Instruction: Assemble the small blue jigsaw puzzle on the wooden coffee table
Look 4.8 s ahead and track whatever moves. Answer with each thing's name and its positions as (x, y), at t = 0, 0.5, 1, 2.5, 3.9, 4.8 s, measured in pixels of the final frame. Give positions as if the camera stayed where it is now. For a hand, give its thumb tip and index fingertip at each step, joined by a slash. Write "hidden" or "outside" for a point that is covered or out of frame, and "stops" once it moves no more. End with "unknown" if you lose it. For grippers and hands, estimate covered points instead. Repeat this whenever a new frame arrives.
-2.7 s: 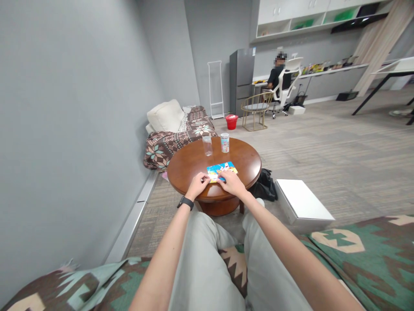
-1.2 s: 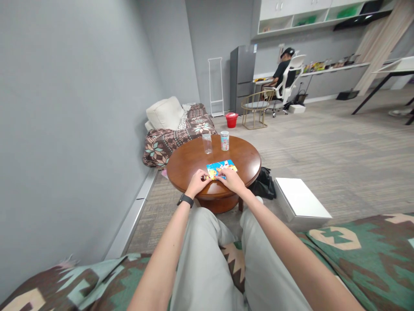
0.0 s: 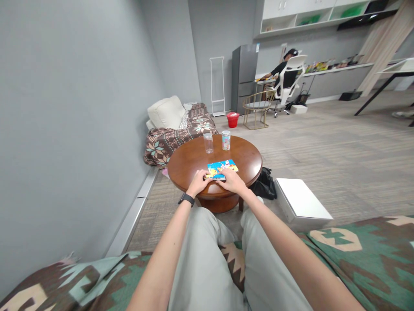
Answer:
blue picture sheet with white back: (215, 176) (215, 177) (215, 171) (214, 171) (197, 170) (192, 166)
clear plastic jar: (209, 144) (209, 144) (209, 144) (200, 168) stops
round silvery jar lid: (208, 135) (208, 135) (208, 135) (198, 157) (196, 156) (215, 148)
left hand: (212, 179)/(211, 177) (212, 180)/(212, 177) (208, 154)/(205, 150) (204, 169)/(200, 164) (202, 172)/(200, 175) (205, 170)/(198, 171)
right hand: (216, 180)/(217, 177) (218, 179)/(214, 175) (220, 175)/(216, 168) (215, 156)/(219, 155) (204, 154)/(202, 153) (211, 148)/(210, 148)

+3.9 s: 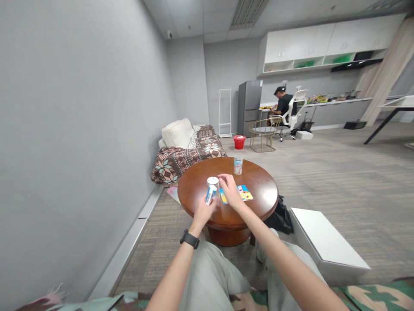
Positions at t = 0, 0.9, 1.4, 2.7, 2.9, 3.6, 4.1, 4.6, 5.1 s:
blue picture sheet with white back: (211, 195) (205, 189) (205, 190) (205, 189) (212, 172) (213, 190) stops
round silvery jar lid: (213, 181) (228, 172) hidden hidden (223, 180) stops
left hand: (217, 198)/(214, 201) (219, 195)/(211, 195) (219, 195)/(212, 195) (219, 196)/(210, 187) stops
right hand: (221, 178)/(217, 178) (224, 171)/(223, 171) (220, 177)/(224, 180) (203, 181)/(199, 179) (213, 162)/(207, 161) (213, 183)/(211, 182) (213, 184)/(215, 188) (209, 177)/(213, 186) (207, 175)/(209, 187)

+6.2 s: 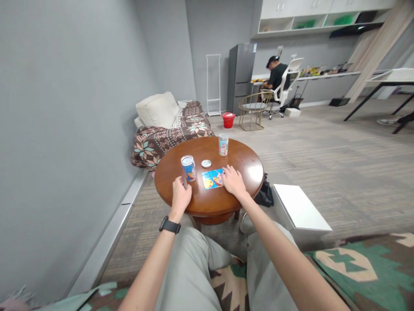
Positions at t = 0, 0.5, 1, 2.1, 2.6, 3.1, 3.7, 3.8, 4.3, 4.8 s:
left hand: (188, 185)/(183, 177) (212, 182)/(206, 183) (214, 183)/(211, 173) (210, 181)/(212, 174) (209, 181)/(211, 175) (209, 181)/(210, 176) (210, 182)/(211, 176) stops
right hand: (224, 174)/(223, 168) (228, 170)/(226, 166) (227, 173)/(223, 169) (219, 180)/(215, 172) (219, 180)/(216, 171) (217, 181)/(215, 172) (218, 180)/(216, 173) (218, 180)/(216, 172) (217, 180)/(216, 174) (216, 180)/(215, 176)

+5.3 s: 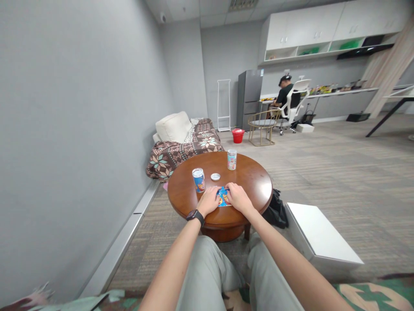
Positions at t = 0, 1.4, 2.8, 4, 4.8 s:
right hand: (229, 190)/(226, 190) (231, 188)/(228, 188) (231, 188)/(227, 186) (238, 188)/(230, 185) (231, 190)/(229, 188)

